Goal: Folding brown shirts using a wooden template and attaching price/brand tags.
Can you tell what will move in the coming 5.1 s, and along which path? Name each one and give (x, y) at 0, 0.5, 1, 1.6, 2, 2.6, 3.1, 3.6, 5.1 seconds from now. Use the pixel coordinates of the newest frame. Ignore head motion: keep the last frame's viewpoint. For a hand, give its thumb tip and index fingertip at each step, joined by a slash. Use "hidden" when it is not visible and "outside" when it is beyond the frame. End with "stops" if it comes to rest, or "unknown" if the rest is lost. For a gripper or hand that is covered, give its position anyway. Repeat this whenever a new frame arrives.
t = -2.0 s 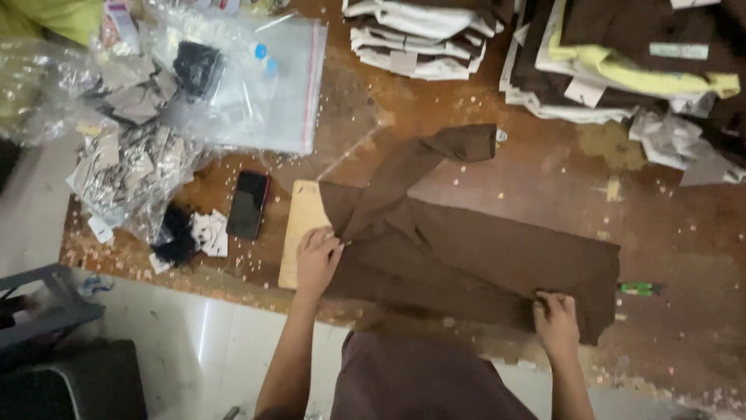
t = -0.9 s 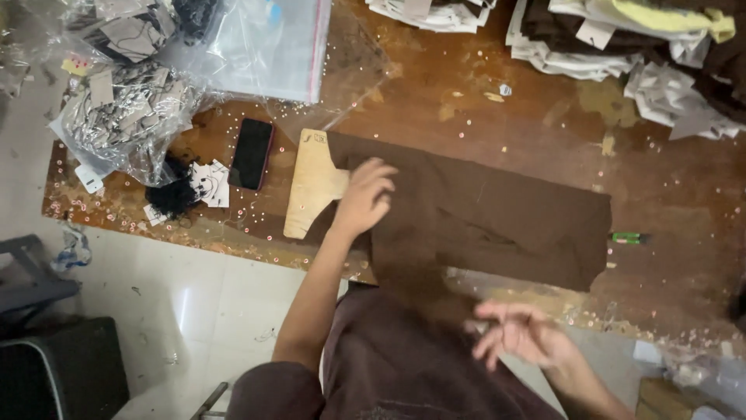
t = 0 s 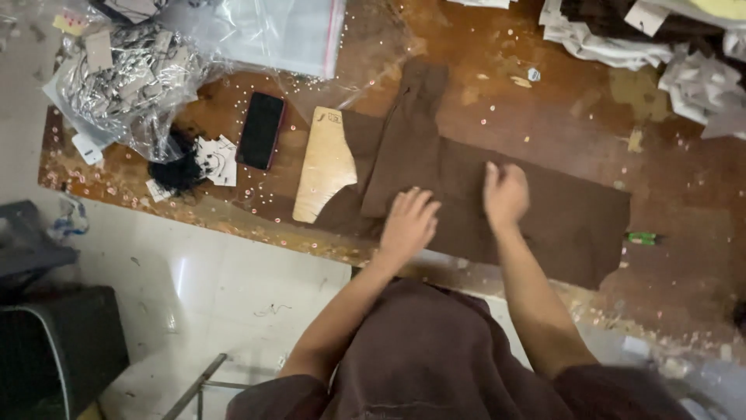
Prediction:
brown collared shirt: (466, 196) (480, 198) (512, 214) (498, 217) (471, 219) (453, 212) (380, 196) (366, 179) (420, 212)
left hand: (434, 220)/(439, 204) (516, 225)/(502, 204) (627, 294)/(612, 257) (598, 290)/(604, 256) (537, 260)/(511, 263) (559, 290)/(527, 258) (348, 232)/(345, 229) (313, 219)/(304, 223) (424, 266)/(417, 259)
right hand: (494, 168)/(503, 173) (569, 174)/(566, 168) (670, 266)/(693, 240) (609, 207)/(610, 188) (574, 184)/(554, 176) (553, 226)/(540, 220) (340, 171)/(351, 166) (381, 140)/(385, 123) (483, 246)/(479, 252)

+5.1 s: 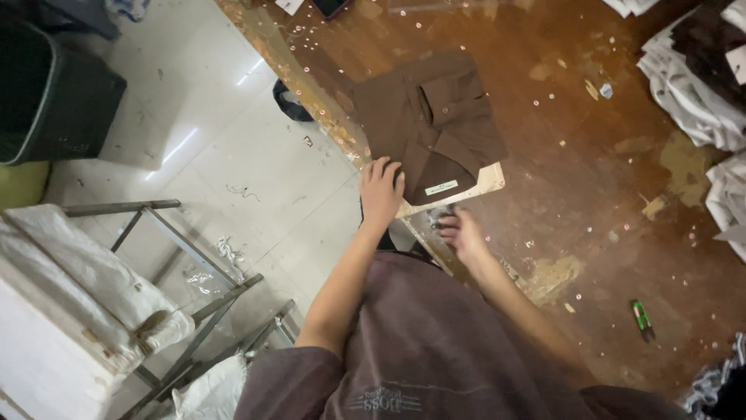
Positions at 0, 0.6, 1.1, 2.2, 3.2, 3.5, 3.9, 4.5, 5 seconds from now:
brown collared shirt: (428, 123) (434, 120) (420, 120) (455, 145) (443, 112) stops
square wooden folding board: (480, 183) (541, 262) (570, 203) stops
green thread snips: (642, 320) (642, 320) (642, 320) (642, 320) (529, 264) (456, 163) (445, 172) stops
left hand: (400, 175)/(397, 166) (400, 154)/(394, 130) (406, 163)/(374, 160) (445, 214)/(462, 194) (402, 105)/(411, 92) (413, 119)/(421, 110) (419, 110)/(424, 102) (410, 133)/(403, 131) (409, 130)/(403, 132)
right hand: (458, 208)/(451, 214) (577, 316)/(573, 318) (428, 137)/(444, 107) (620, 279)/(653, 291) (530, 254)/(541, 249) (450, 160)/(463, 150) (439, 161)/(450, 159) stops

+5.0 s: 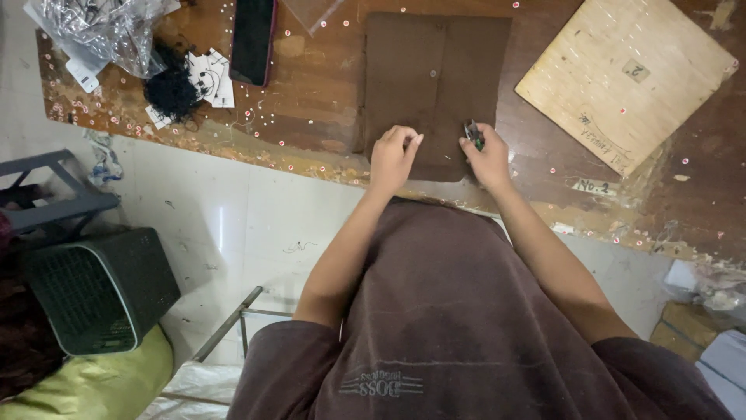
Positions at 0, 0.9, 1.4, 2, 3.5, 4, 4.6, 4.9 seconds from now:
green thread snips: (473, 134) (448, 126) (433, 108) (433, 109) (456, 115) (462, 114) (435, 120) (434, 119)
left hand: (420, 136)/(415, 141) (400, 122)/(400, 127) (405, 103)/(407, 109) (401, 102)/(403, 108) (423, 115)/(422, 114) (420, 116)/(416, 115) (422, 120)/(416, 119) (423, 119)/(419, 120)
right hand: (464, 140)/(471, 129) (441, 132)/(452, 120) (427, 115)/(437, 103) (428, 113)/(435, 104) (446, 117)/(452, 114) (447, 118)/(455, 110) (434, 130)/(441, 116) (433, 126)/(438, 118)

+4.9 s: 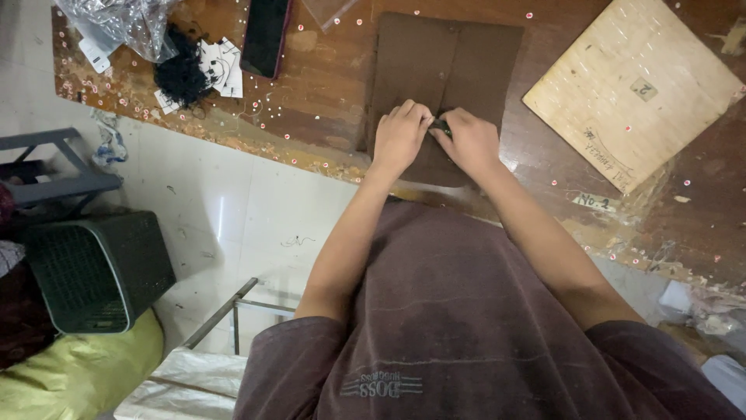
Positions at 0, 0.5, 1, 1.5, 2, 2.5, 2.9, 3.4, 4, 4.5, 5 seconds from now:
brown collared shirt: (444, 94) (444, 94) (444, 94) (444, 94) (444, 94) (443, 96) (439, 96) (411, 76) (408, 90) (418, 96) (419, 95)
green thread snips: (439, 124) (444, 124) (645, 145) (678, 157) stops
left hand: (429, 122)/(425, 124) (423, 115)/(420, 116) (357, 127)/(350, 112) (379, 109)/(375, 110) (333, 122)/(325, 123) (389, 133)/(361, 120) (383, 128)/(369, 130) (482, 139)/(477, 112) (354, 143)/(343, 139) (370, 153)/(366, 152) (372, 156)/(364, 159)
right hand: (438, 130)/(443, 122) (440, 131)/(447, 120) (646, 144)/(655, 130) (488, 132)/(496, 119) (464, 141)/(468, 134) (454, 160)/(460, 162) (545, 139)/(547, 110) (448, 133)/(436, 125) (473, 111)/(488, 106) (498, 106)/(498, 108) (515, 61)/(515, 53)

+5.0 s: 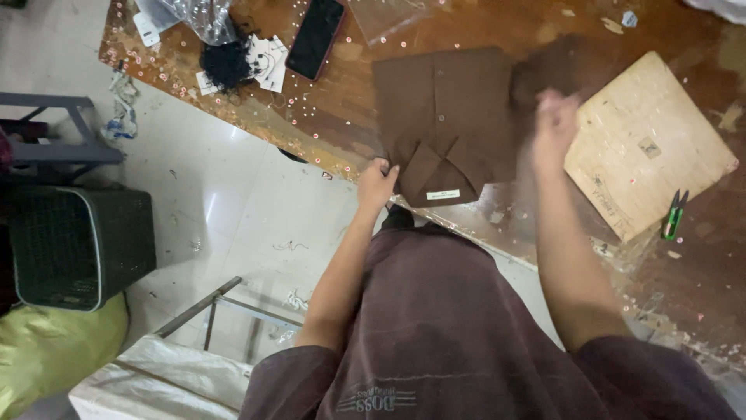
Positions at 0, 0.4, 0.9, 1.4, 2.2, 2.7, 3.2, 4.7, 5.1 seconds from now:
brown collared shirt: (445, 121) (445, 126) (415, 99) (420, 103) (420, 103) (420, 103) (420, 103) (420, 103) (419, 93)
white hang tag with string: hidden hidden hidden hidden (257, 19) (248, 51) (286, 59) (309, 45) (401, 115)
left hand: (398, 168)/(388, 170) (397, 167)/(385, 159) (350, 129)/(345, 127) (247, 58)/(252, 27) (268, 23)/(256, 25) (261, 24)/(255, 28) (265, 33)/(265, 21) (310, 58)/(313, 29) (401, 117)/(412, 104)
right hand: (546, 102)/(546, 96) (442, 154)/(456, 125) (390, 119)/(405, 90) (386, 112)/(403, 86) (391, 114)/(409, 87) (419, 135)/(426, 103) (432, 141)/(438, 120) (405, 115)/(416, 90) (435, 141)/(431, 148)

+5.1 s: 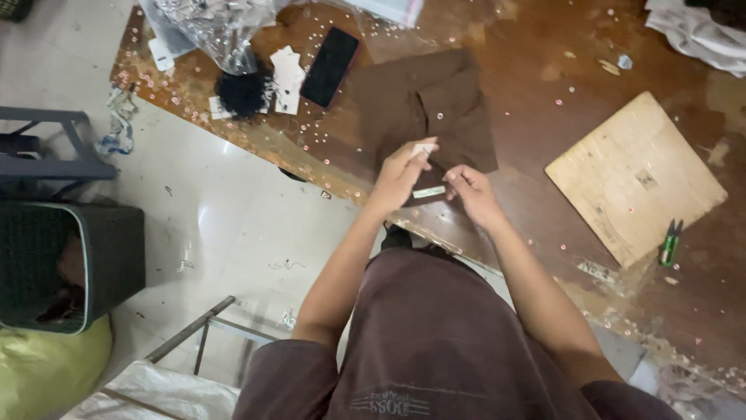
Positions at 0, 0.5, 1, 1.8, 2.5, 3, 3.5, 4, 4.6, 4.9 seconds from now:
white hang tag with string: (422, 150) (456, 194) (458, 220) hidden hidden (490, 217) (449, 241) stops
left hand: (422, 153)/(433, 140) (423, 200)/(425, 186) (454, 209)/(456, 207) (454, 206)/(458, 202) (439, 184)/(436, 180) (452, 206)/(456, 189) (456, 218)/(465, 198) (455, 215)/(462, 197) (453, 212)/(459, 194) (451, 211)/(457, 192)
right hand: (450, 174)/(446, 180) (523, 172)/(526, 178) (455, 208)/(453, 207) (456, 214)/(452, 203) (473, 232)/(466, 226) (463, 226)/(463, 221) (460, 213)/(458, 206) stops

